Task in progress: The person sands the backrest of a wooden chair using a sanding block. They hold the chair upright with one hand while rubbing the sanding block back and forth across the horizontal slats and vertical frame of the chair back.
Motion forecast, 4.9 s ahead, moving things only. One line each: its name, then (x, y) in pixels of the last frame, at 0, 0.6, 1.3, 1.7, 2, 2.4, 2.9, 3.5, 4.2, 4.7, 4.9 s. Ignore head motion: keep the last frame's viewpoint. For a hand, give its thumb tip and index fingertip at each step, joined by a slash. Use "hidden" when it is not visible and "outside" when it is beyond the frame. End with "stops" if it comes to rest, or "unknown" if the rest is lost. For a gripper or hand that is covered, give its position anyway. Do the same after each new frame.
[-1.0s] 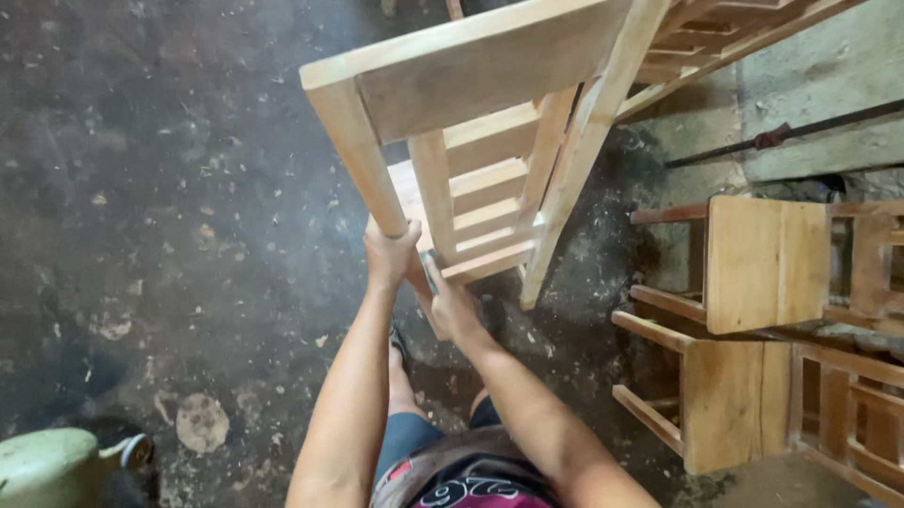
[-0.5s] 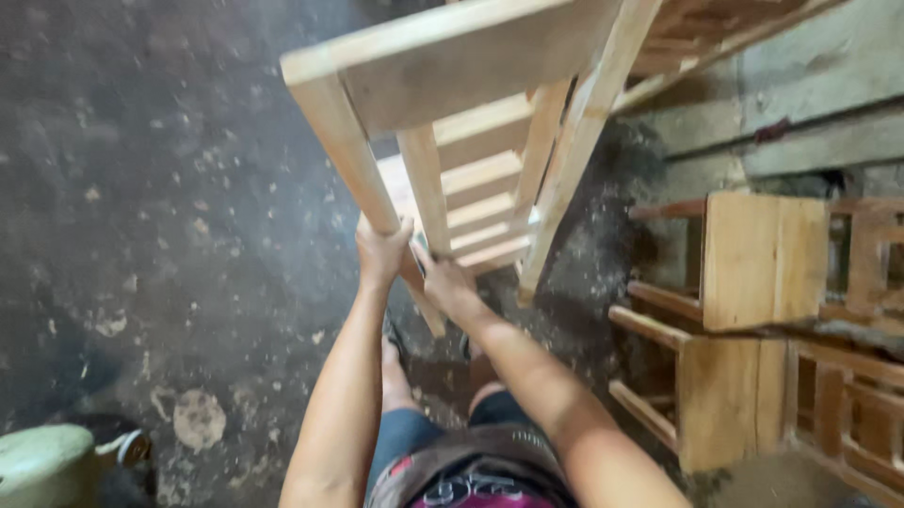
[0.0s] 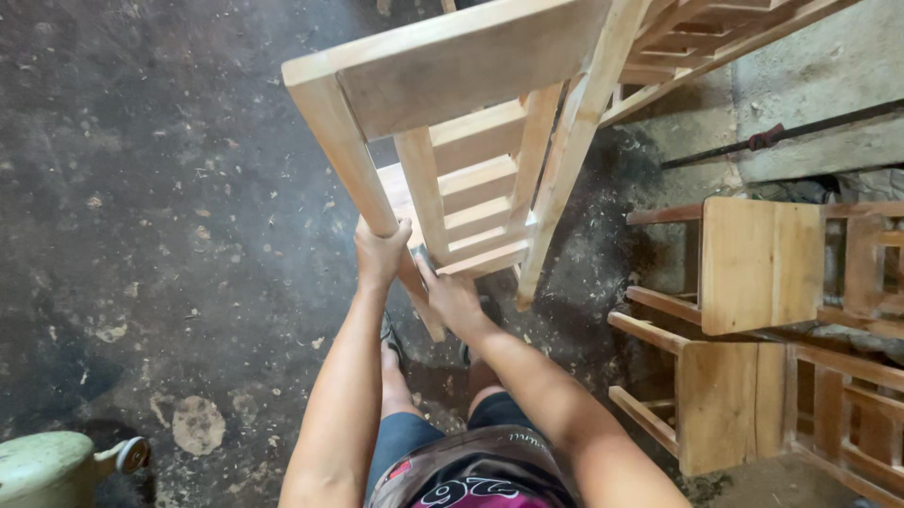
small grey sanding block: (422, 260) (421, 257) (415, 250) (422, 259) (445, 308) (421, 272) (418, 260) (413, 254) (412, 254) (429, 291) (480, 293)
right hand: (434, 282)/(418, 249) (432, 280)/(420, 250) (424, 283)/(420, 243) (423, 281)/(419, 244) (447, 316)/(445, 295) (423, 277)/(421, 256) (420, 266)/(422, 266) (419, 264)/(422, 257) (416, 266)/(415, 259) (429, 294)/(428, 287) (487, 301)/(483, 293)

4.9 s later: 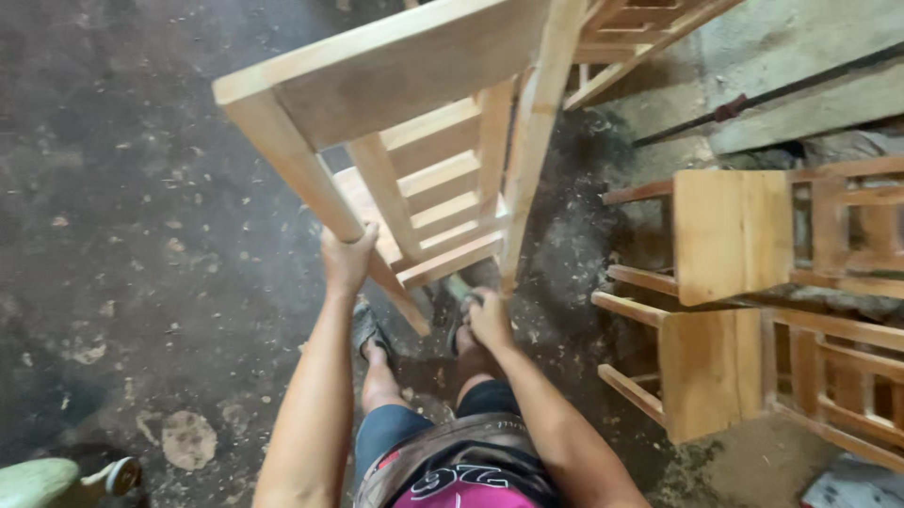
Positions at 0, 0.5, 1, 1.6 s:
wooden chair with slatted backrest: (434, 161) (423, 155) (417, 167) (414, 164)
small grey sanding block: (459, 289) (504, 219) (503, 213) (504, 205)
right hand: (466, 296)/(463, 289) (512, 234)/(510, 219) (501, 233)/(497, 201) (513, 236)/(499, 196)

